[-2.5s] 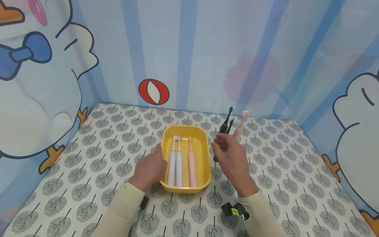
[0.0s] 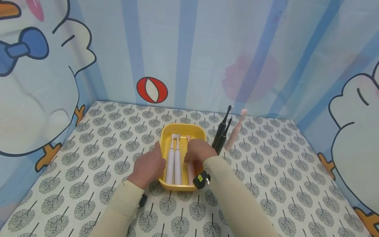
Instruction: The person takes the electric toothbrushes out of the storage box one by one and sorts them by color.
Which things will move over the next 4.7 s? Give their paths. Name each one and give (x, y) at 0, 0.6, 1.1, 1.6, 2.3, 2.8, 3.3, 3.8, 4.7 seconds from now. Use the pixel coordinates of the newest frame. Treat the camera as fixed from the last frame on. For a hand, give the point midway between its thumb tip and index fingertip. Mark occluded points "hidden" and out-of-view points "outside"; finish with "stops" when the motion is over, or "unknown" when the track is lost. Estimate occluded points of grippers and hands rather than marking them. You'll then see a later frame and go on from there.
pink electric toothbrush: (190, 165) (190, 164) (190, 162) (191, 161) (191, 148) (197, 146) (210, 144) (223, 143) (238, 149)
right hand: (188, 157) (188, 158) (188, 157) (189, 154) (190, 148) (196, 142) (206, 143) (218, 144) (232, 146)

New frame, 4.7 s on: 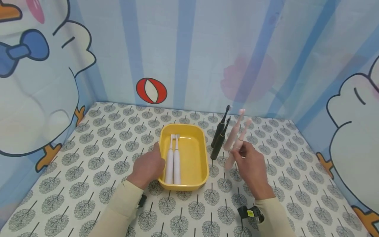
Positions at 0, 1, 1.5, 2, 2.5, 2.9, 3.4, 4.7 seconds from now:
right hand: (231, 146) (229, 141) (229, 142) (229, 143) (235, 144) (231, 145) (209, 144) (181, 147)

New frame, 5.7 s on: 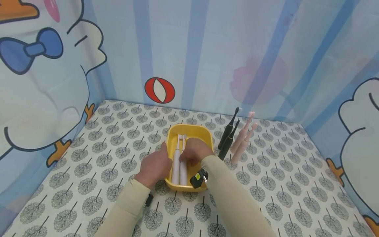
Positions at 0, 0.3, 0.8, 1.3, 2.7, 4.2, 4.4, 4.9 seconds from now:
white electric toothbrush: (183, 163) (186, 163) (188, 162) (189, 161) (201, 144) (259, 150) (260, 147) (258, 140)
right hand: (183, 156) (184, 157) (186, 156) (188, 154) (200, 138) (254, 144) (255, 142) (253, 135)

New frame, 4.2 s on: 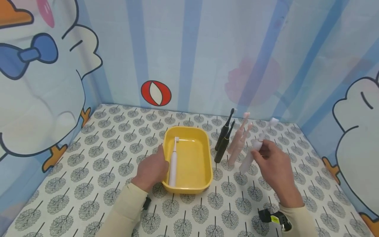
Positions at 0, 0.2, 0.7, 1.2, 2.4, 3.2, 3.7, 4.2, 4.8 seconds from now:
white electric toothbrush: (255, 150) (255, 147) (254, 140) stops
right hand: (250, 144) (251, 142) (250, 135) (249, 135) (253, 138) (242, 149) (225, 152) (203, 147) (188, 138)

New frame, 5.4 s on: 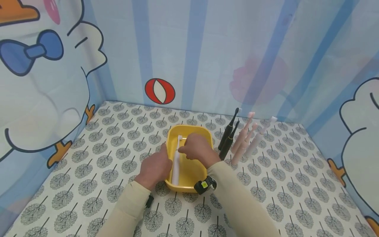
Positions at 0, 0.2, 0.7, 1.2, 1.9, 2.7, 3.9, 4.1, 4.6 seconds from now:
white electric toothbrush: (176, 163) (176, 163) (176, 164) (176, 164) (177, 163) (184, 164) (192, 150) (194, 149) (202, 148)
right hand: (184, 150) (181, 153) (177, 155) (176, 157) (178, 158) (181, 158) (192, 150) (193, 147) (201, 145)

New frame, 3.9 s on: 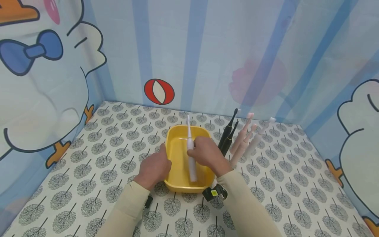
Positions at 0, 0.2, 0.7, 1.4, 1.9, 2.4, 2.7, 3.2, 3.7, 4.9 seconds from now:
white electric toothbrush: (191, 151) (193, 149) (201, 148) (224, 147) (243, 151) (254, 151) (256, 150) stops
right hand: (191, 150) (192, 148) (200, 145) (220, 147) (238, 149) (250, 149) (252, 148) (253, 146) (252, 147) (255, 150)

